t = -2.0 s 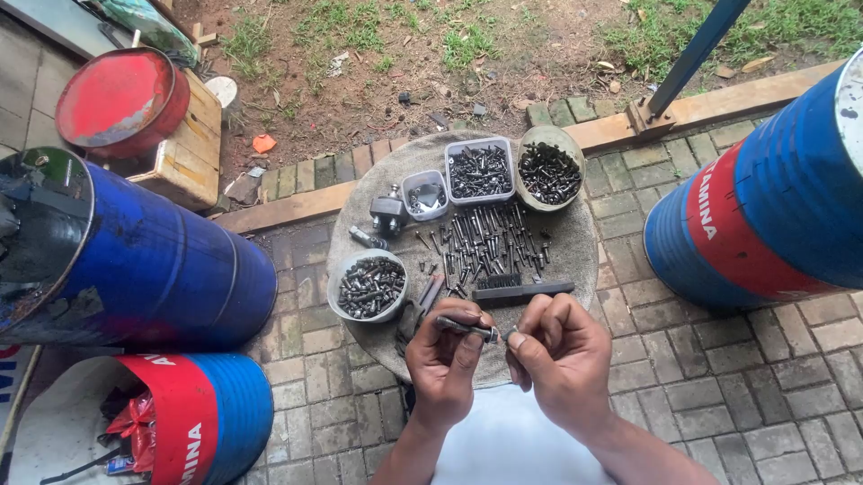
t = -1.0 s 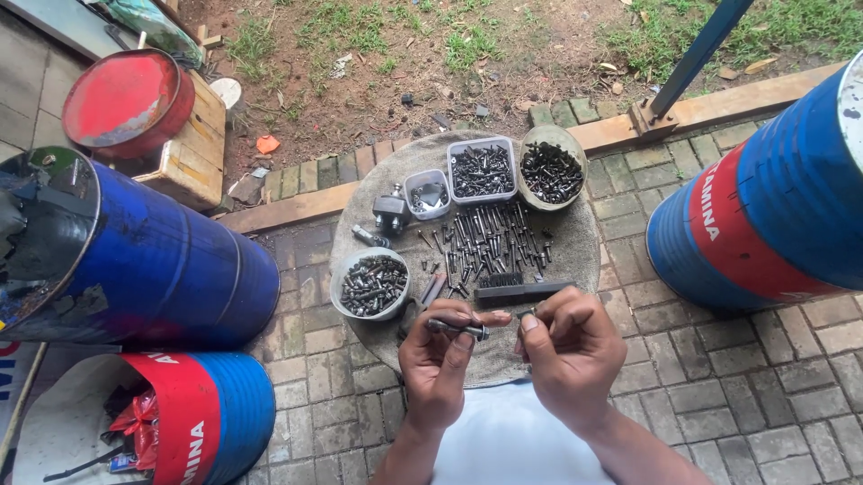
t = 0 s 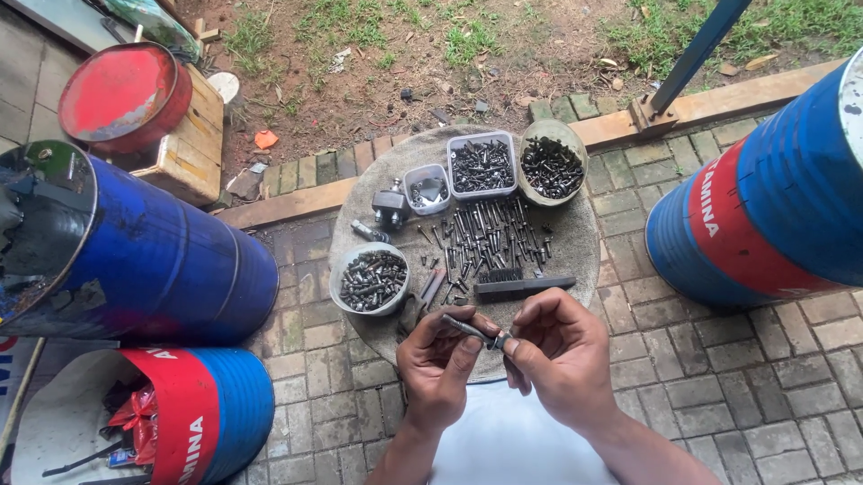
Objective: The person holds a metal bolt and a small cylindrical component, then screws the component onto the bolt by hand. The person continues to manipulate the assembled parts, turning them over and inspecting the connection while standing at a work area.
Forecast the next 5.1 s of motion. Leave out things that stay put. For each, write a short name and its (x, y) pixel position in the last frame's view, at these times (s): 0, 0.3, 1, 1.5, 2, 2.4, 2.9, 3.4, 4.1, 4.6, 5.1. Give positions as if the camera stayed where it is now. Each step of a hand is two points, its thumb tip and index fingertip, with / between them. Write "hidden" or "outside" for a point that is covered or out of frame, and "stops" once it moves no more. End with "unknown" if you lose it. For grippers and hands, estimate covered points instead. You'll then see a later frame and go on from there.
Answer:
right hand: (504, 338)/(522, 328) (504, 340)/(527, 333) (504, 343)/(528, 341) (505, 338)/(526, 335) (506, 334)/(531, 333) (512, 339)/(537, 337) (501, 351)/(527, 347) (498, 347)/(522, 348) (502, 341)/(532, 345) (502, 345)/(529, 349) (501, 336)/(532, 343)

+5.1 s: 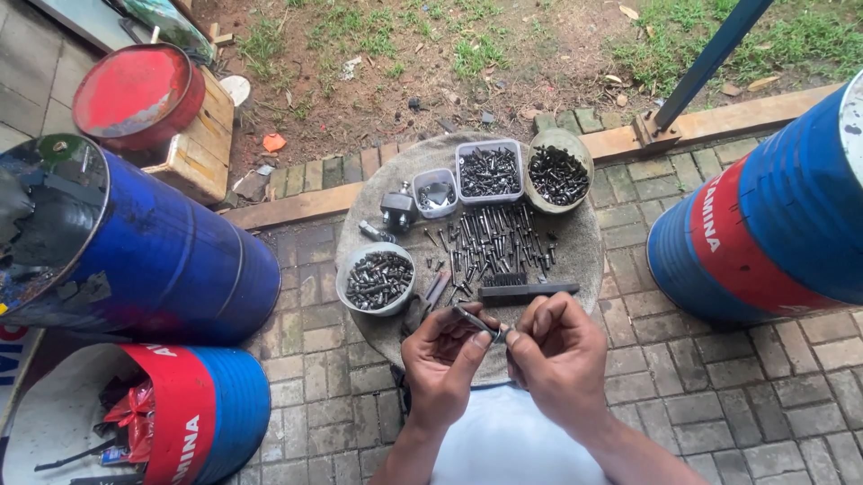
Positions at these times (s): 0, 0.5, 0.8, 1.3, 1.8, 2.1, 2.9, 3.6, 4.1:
right hand: (508, 332)/(539, 339) (508, 326)/(543, 333) (509, 327)/(541, 333) (502, 330)/(538, 330) (506, 323)/(540, 323) (509, 323)/(542, 325) (514, 321)/(546, 324) (499, 337)/(503, 332) (499, 326)/(515, 327)

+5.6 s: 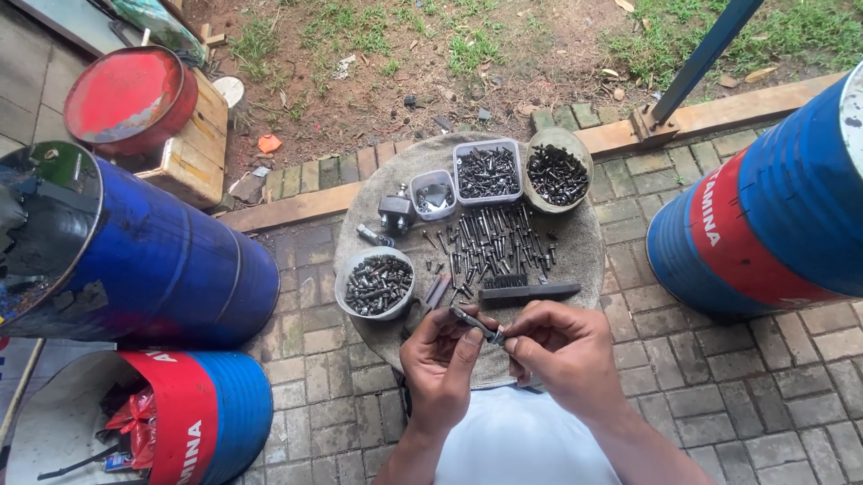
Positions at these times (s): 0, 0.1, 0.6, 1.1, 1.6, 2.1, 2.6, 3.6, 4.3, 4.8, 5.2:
small dark component: (504, 338) (505, 334) (507, 334) (507, 332) (507, 338) (508, 336) (509, 331) (521, 319) (512, 330) stops
right hand: (502, 341)/(509, 339) (504, 337)/(509, 336) (508, 335)/(513, 334) (507, 335)/(514, 332) (508, 341)/(516, 340) (506, 340)/(518, 342) (504, 332)/(529, 324) (515, 327)/(533, 316) (507, 333)/(533, 322) (504, 339)/(531, 333) (507, 336)/(530, 329)

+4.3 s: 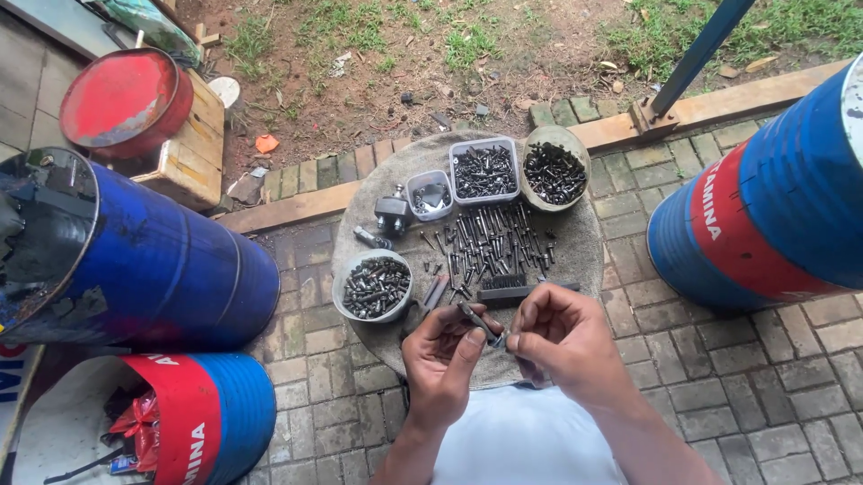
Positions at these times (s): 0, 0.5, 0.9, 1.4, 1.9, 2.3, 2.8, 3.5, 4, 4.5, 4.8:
long metal bolt: (480, 323) (484, 325) (486, 323) (484, 321) (486, 321) (484, 320) (485, 319) (477, 317) (483, 332) (506, 354) (499, 346)
small dark component: (508, 337) (508, 343) (509, 340) (510, 334) (512, 341) (509, 332) (511, 331) (526, 327) (517, 345) (520, 349) (527, 348)
left hand: (482, 332)/(483, 312) (484, 333)/(485, 314) (484, 329)/(485, 311) (486, 330)/(487, 310) (487, 329)/(489, 307) (487, 329)/(486, 308) (488, 329)/(487, 308) (473, 323)/(475, 305) (482, 340)/(477, 315) (497, 356)/(507, 348) (490, 347)/(504, 349)
right hand: (503, 340)/(529, 329) (500, 346)/(527, 339) (503, 343)/(527, 335) (504, 337)/(532, 326) (509, 344)/(534, 332) (506, 333)/(536, 326) (508, 332)/(542, 329) (525, 329)/(525, 306) (519, 348)/(516, 336) (520, 356)/(519, 339) (529, 354)/(527, 341)

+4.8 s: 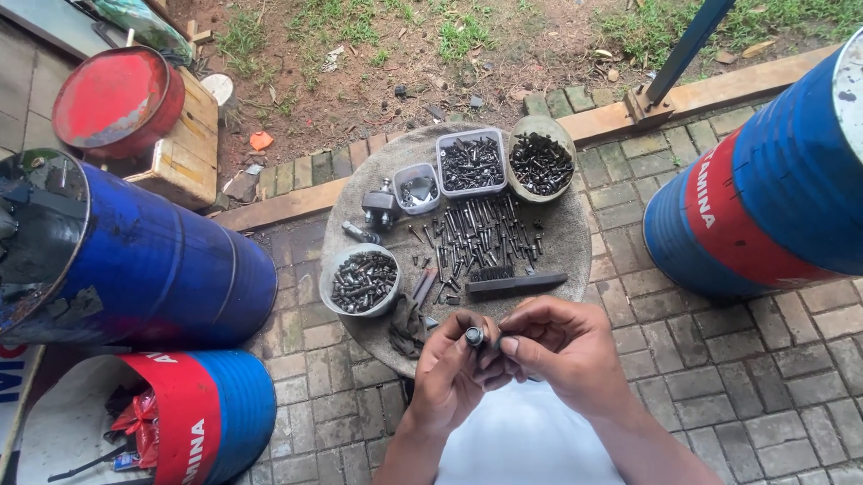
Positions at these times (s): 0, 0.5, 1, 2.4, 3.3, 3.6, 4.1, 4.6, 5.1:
long metal bolt: (475, 338) (487, 349) (486, 348) (358, 338) (357, 331) (373, 326) (392, 326) (391, 328) (395, 333)
small dark component: (502, 339) (513, 350) (501, 347) (390, 345) (389, 335) (403, 332) (422, 340) (433, 329) (424, 350)
left hand: (465, 339)/(481, 341) (480, 342)/(485, 337) (481, 342)/(476, 367) (359, 349)/(376, 343) (360, 341)/(377, 333) (375, 336)/(393, 329) (396, 336)/(412, 328) (396, 341)/(411, 332) (399, 342)/(413, 336)
right hand: (503, 346)/(503, 333) (518, 356)/(517, 342) (502, 353)/(498, 341) (388, 352)/(392, 344) (389, 343)/(397, 341) (405, 339)/(412, 337) (416, 345)/(437, 338) (434, 329)/(447, 326) (421, 356)/(429, 351)

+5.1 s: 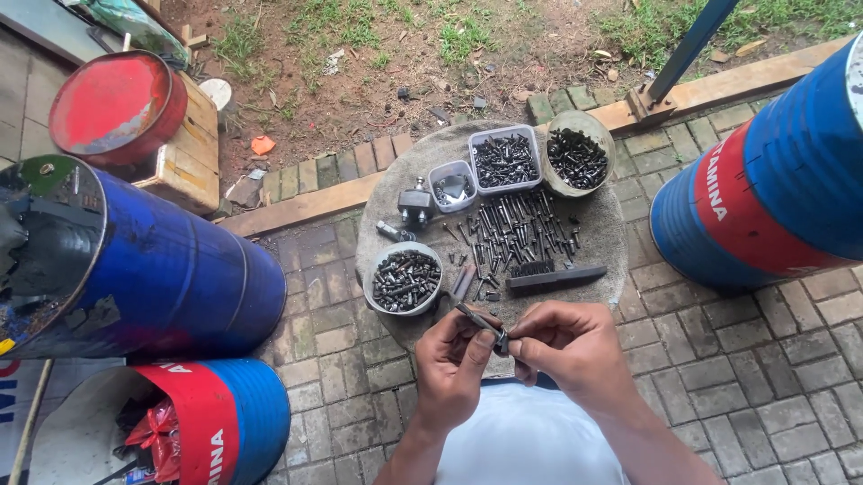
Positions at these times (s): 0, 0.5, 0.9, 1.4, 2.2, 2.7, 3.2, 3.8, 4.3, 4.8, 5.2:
long metal bolt: (481, 325) (481, 325) (480, 319) (477, 309) (482, 311) (483, 315) (480, 316) (471, 309) stops
small dark component: (508, 341) (509, 338) (509, 326) (511, 314) (511, 322) (513, 324) (515, 324) (505, 325) (508, 333) (502, 326) (500, 327)
left hand: (490, 334)/(497, 327) (491, 335)/(498, 328) (489, 326)/(496, 322) (485, 318)/(494, 314) (490, 320)/(497, 315) (493, 325)/(499, 319) (490, 326)/(497, 320) (478, 317)/(487, 310) (482, 326)/(492, 319) stops
right hand: (507, 347)/(514, 342) (505, 341)/(520, 328) (508, 325)/(532, 332) (511, 316)/(535, 321) (511, 323)/(529, 327) (514, 324)/(531, 330) (518, 329)/(510, 313) (507, 326)/(511, 328) (504, 339)/(514, 329) (503, 328)/(521, 325) (500, 328)/(525, 326)

